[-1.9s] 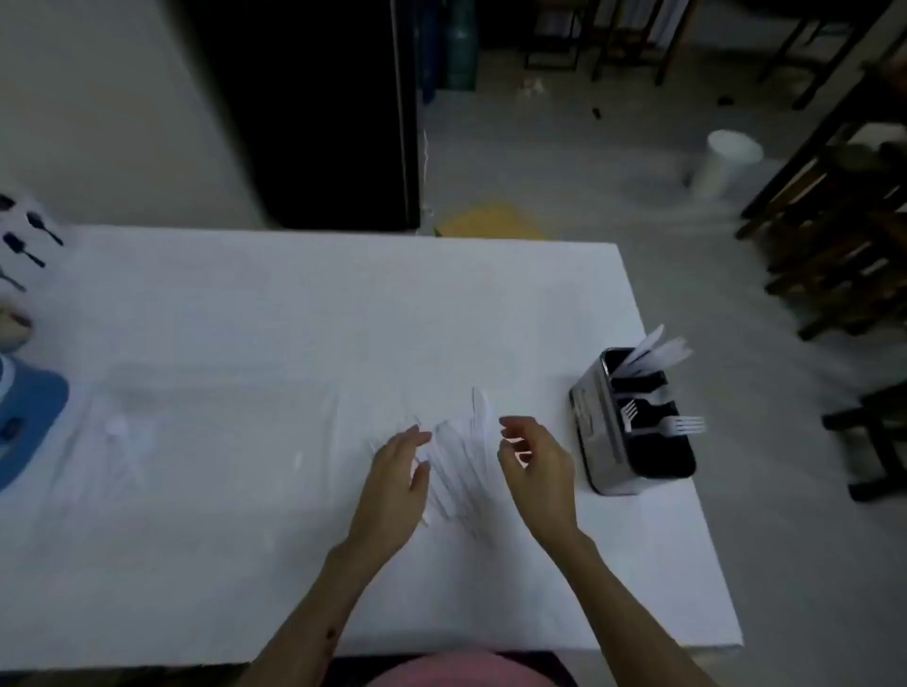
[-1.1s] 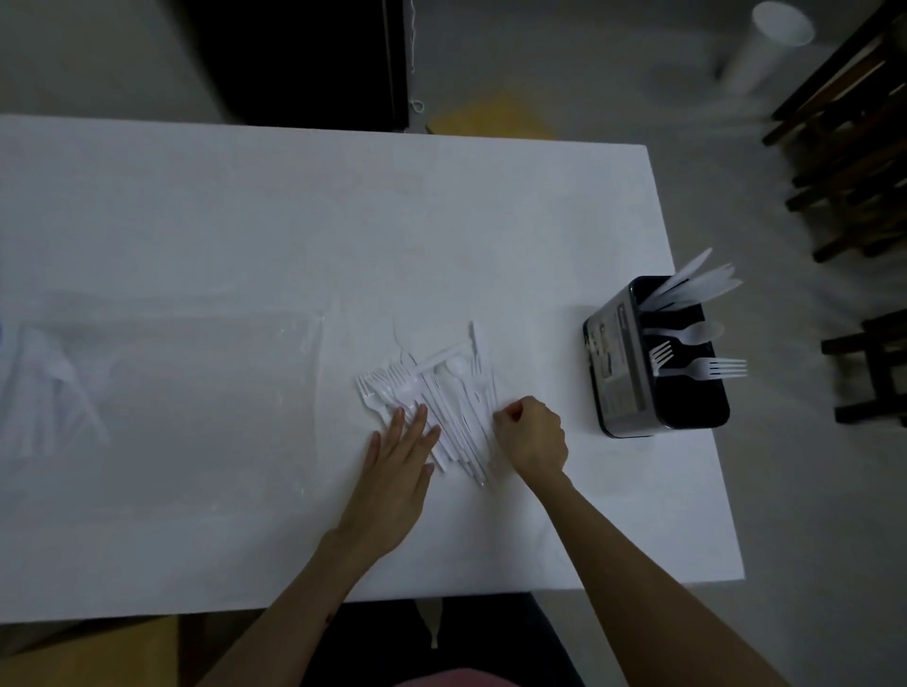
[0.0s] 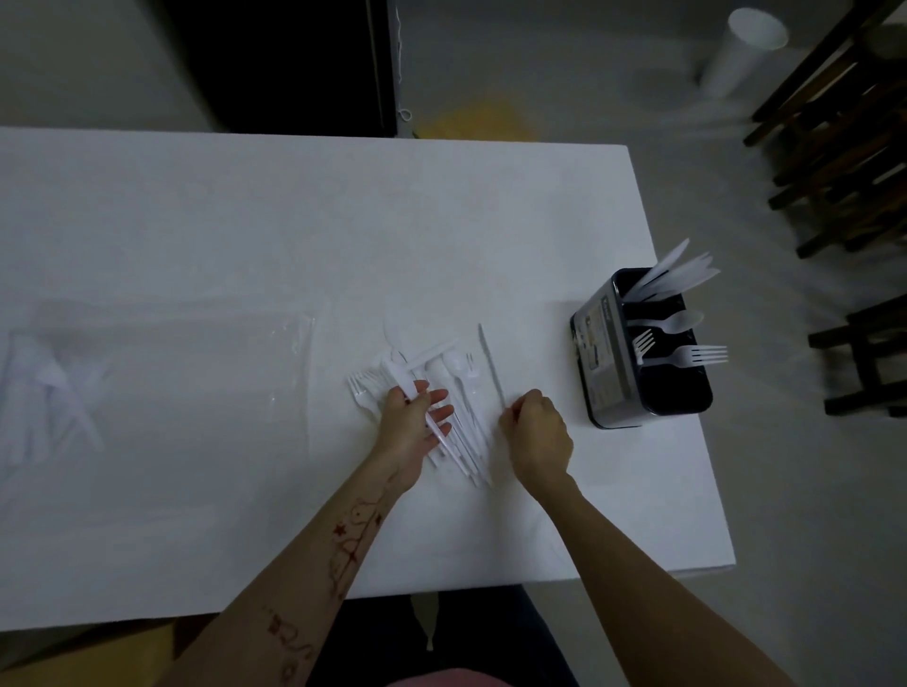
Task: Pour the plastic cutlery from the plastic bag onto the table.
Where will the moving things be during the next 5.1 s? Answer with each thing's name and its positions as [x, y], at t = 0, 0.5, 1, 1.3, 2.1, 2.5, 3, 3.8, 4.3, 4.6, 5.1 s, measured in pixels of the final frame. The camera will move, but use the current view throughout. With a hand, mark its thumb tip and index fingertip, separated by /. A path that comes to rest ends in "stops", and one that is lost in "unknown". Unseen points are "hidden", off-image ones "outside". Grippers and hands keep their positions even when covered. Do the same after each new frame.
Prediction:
bunch of white plastic knives: [422, 414] [425, 404] [400, 409] [407, 423] [402, 434] [407, 438] [406, 437] [410, 439] [416, 432] [409, 433] [409, 426]
white plastic spoon: hidden hidden hidden hidden [493, 372] [535, 377] stops
white plastic spoon: hidden hidden [462, 386] [462, 386] [462, 386] [462, 386] [474, 383] [506, 384] stops
left hand: [429, 392]/[429, 386] [428, 366]/[441, 370] [401, 391]/[411, 381] [408, 404]/[418, 392] [405, 412]/[416, 401] [410, 414]/[422, 402] [409, 413]/[420, 402] [412, 414]/[420, 407] [412, 402]/[423, 399] [410, 408]/[418, 406] [412, 403]/[415, 399]
right hand: [516, 411]/[521, 413] [470, 432]/[468, 420] [488, 404]/[494, 400] [471, 406]/[483, 406] [488, 399]/[494, 403] [501, 397]/[512, 394] [494, 402]/[503, 402] [488, 425]/[489, 435] [474, 411]/[484, 420] [485, 427]/[490, 431] [459, 427]/[465, 433]

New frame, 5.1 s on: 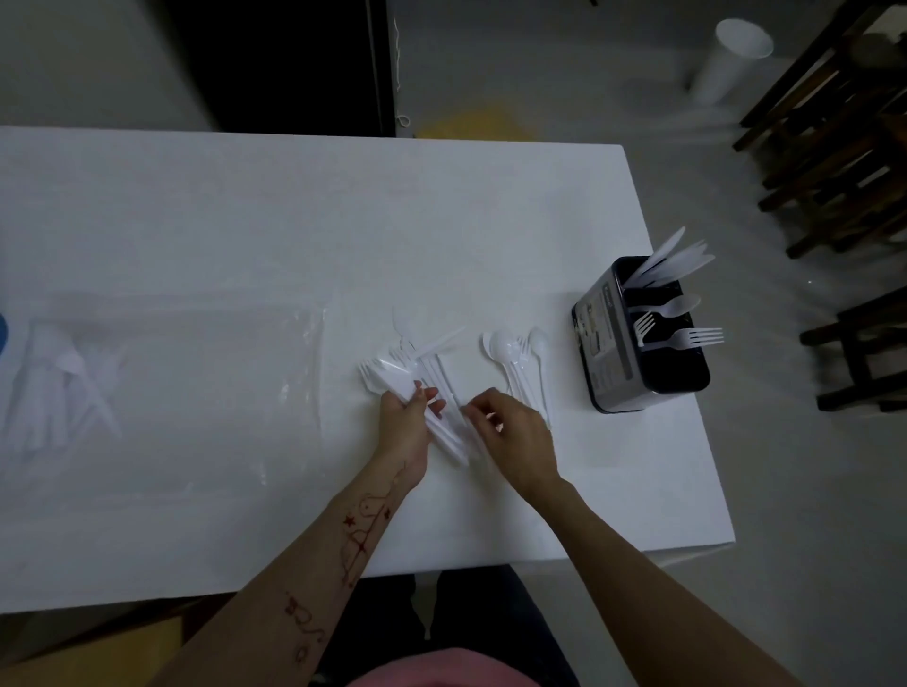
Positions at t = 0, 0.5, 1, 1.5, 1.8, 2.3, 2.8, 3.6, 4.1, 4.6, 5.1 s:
left hand: [423, 387]/[425, 384] [422, 382]/[426, 384] [404, 389]/[408, 386] [426, 385]/[420, 384] [415, 390]/[412, 383] [412, 393]/[408, 389] [420, 390]/[416, 386] [444, 381]/[438, 384] [441, 391]/[435, 390] [437, 376]/[435, 380] [424, 383]/[432, 380]
right hand: [468, 409]/[474, 415] [469, 416]/[472, 421] [488, 416]/[494, 423] [484, 409]/[492, 413] [464, 409]/[475, 416] [487, 423]/[494, 418] [497, 410]/[502, 413] [472, 437]/[484, 433] [483, 402]/[494, 404] [477, 418]/[482, 421] [485, 411]/[499, 411]

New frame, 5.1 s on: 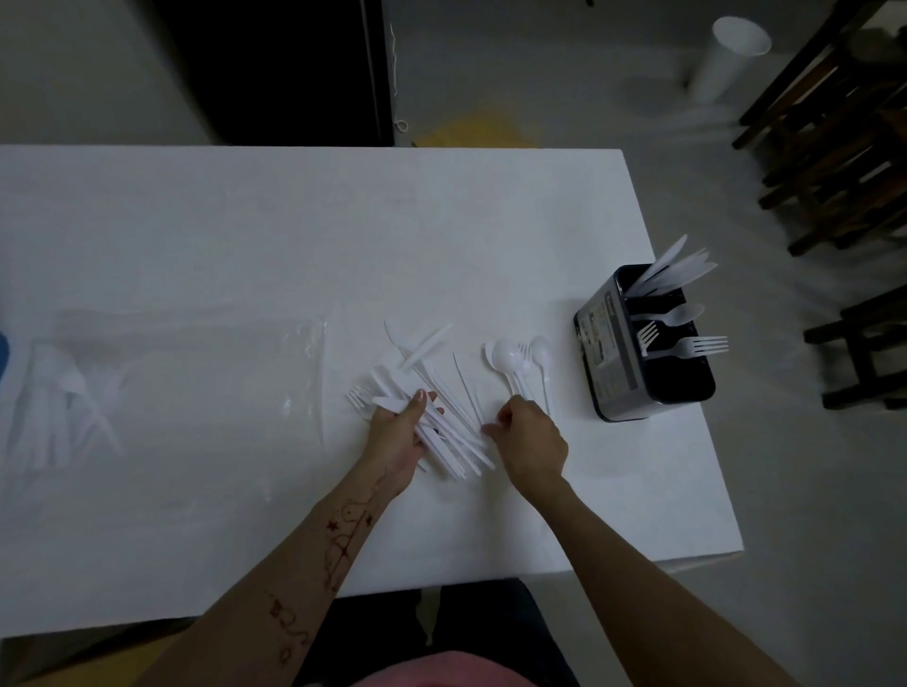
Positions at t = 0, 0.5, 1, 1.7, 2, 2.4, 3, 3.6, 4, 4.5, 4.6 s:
bunch of white plastic knives: [425, 421] [416, 420] [414, 419] [387, 406] [364, 420] [371, 424] [380, 421] [393, 405] [388, 410] [391, 426] [392, 425]
white plastic spoon: hidden hidden hidden hidden hidden [434, 369] [477, 370] stops
left hand: [427, 396]/[435, 393] [417, 387]/[431, 392] [429, 395]/[428, 393] [402, 388]/[402, 389] [367, 390]/[370, 385] [373, 391]/[378, 392] [390, 393]/[391, 395] [409, 385]/[403, 379] [400, 391]/[395, 385] stops
right hand: [488, 422]/[502, 422] [495, 430]/[497, 423] [483, 411]/[490, 410] [421, 418]/[427, 420] [451, 365]/[423, 337] [470, 384]/[476, 387] [447, 407]/[458, 406] [460, 425]/[455, 414] [451, 409]/[452, 407] [458, 415]/[463, 404] [466, 413]/[466, 409]

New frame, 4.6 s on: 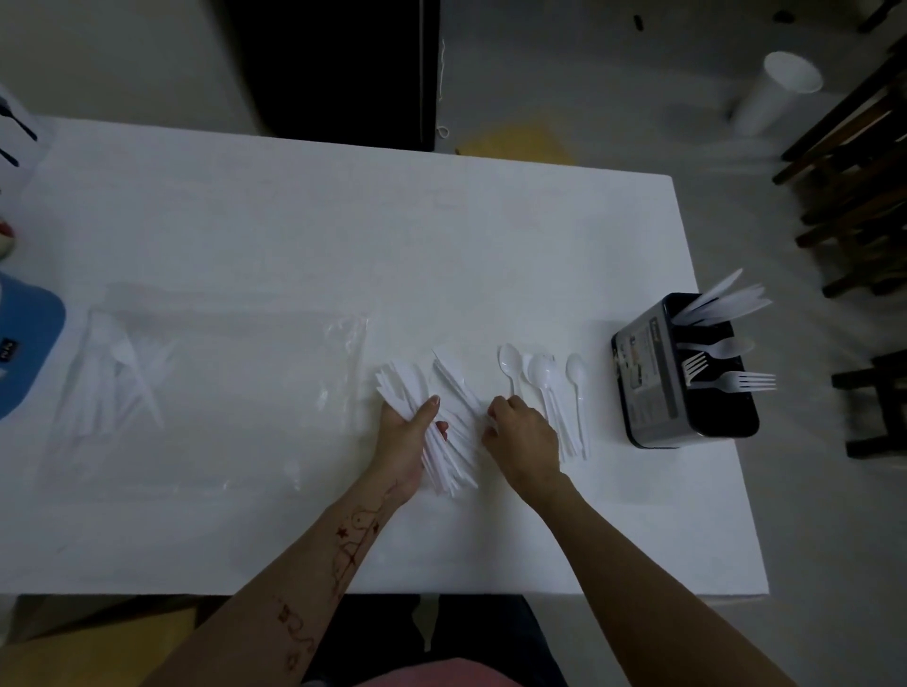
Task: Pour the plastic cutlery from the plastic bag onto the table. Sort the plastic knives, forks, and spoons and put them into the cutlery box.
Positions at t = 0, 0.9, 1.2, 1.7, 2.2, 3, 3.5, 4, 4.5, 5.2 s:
bunch of white plastic knives: [427, 428] [427, 424] [423, 416] [421, 426] [426, 428] [512, 346] [647, 259] [691, 253] [706, 260] [699, 298]
left hand: [439, 400]/[431, 390] [438, 401]/[435, 394] [441, 395]/[441, 395] [422, 396]/[431, 396] [442, 401]/[439, 395] [529, 330]/[512, 320] [662, 230]/[650, 223] [718, 243]/[681, 228] [732, 264]/[705, 231] [705, 328]/[686, 276]
right hand: [498, 424]/[498, 420] [500, 421]/[501, 427] [464, 428]/[462, 433] [505, 414]/[506, 422] [501, 415]/[500, 424] [586, 366]/[577, 378] [769, 288]/[748, 277] [770, 292]/[749, 276] [783, 305]/[765, 285] [739, 286]/[723, 256]

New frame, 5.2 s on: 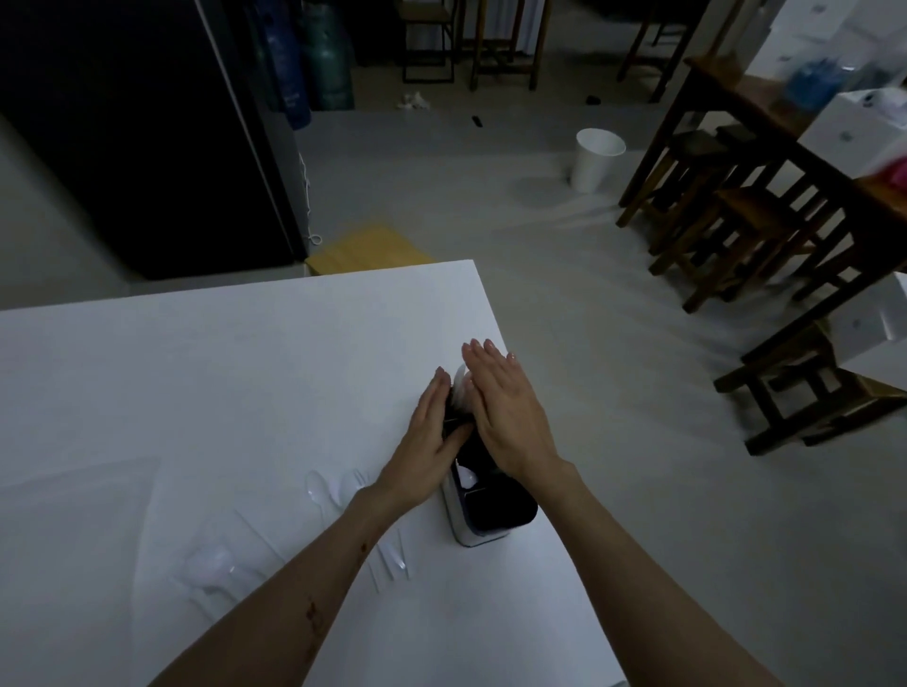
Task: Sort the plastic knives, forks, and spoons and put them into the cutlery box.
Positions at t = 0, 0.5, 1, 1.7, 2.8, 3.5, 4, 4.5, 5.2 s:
small bunch of white plastic knives: hidden hidden [261, 533] [182, 628] [184, 622] [184, 626] [184, 628] [147, 617] [132, 649]
white plastic fork: hidden hidden hidden [243, 561] [292, 521] stops
left hand: [469, 419]/[447, 371] [308, 515]/[304, 470] [210, 616]/[232, 569] [162, 581]/[177, 585] [174, 589]/[190, 580] [184, 591]/[195, 583] [181, 593]/[197, 582] [135, 598]/[151, 592] [126, 625]/[146, 619]
right hand: [474, 378]/[468, 347] [332, 470]/[315, 436] [297, 553]/[303, 552] [288, 579]/[295, 579] [305, 565]/[314, 560] [310, 557]/[320, 555] [308, 555]/[322, 558] [223, 593]/[244, 598] [281, 565]/[302, 551]

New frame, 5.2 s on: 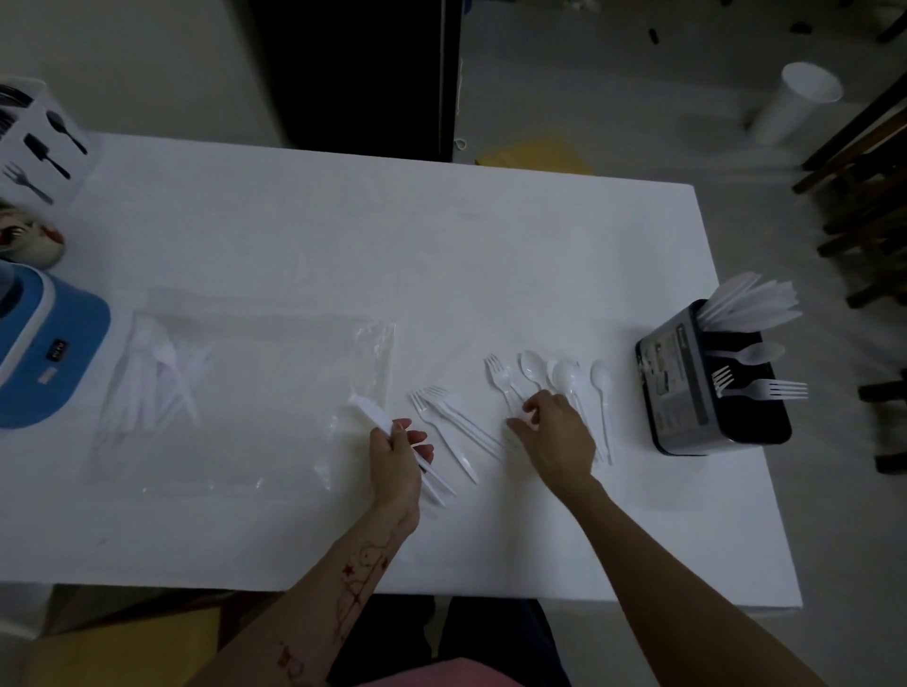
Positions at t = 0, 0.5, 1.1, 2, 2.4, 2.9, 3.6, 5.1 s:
small bunch of white plastic knives: [401, 445] [414, 444] [594, 314] [747, 292] hidden hidden hidden hidden
white plastic spoon: [604, 404] [604, 404] [604, 404] [604, 404] [604, 404] [604, 404] [604, 402] [517, 433]
white plastic spoon: [574, 398] [574, 398] hidden hidden hidden [573, 397] [534, 427] [519, 433]
bunch of white plastic forks: [463, 422] [503, 392] [511, 391] [523, 388] stops
left hand: [396, 426]/[410, 426] [411, 422]/[420, 419] [584, 295]/[593, 296] [768, 326]/[772, 302] [622, 356]/[617, 320] [511, 419]/[517, 403] [536, 400]/[543, 400] [527, 412]/[531, 410]
right hand: [509, 418]/[525, 413] [511, 425]/[522, 431] [678, 344]/[666, 350] [765, 322]/[767, 279] [684, 352]/[685, 309] [584, 428]/[591, 425] [611, 429]/[620, 432] [590, 419]/[595, 424]

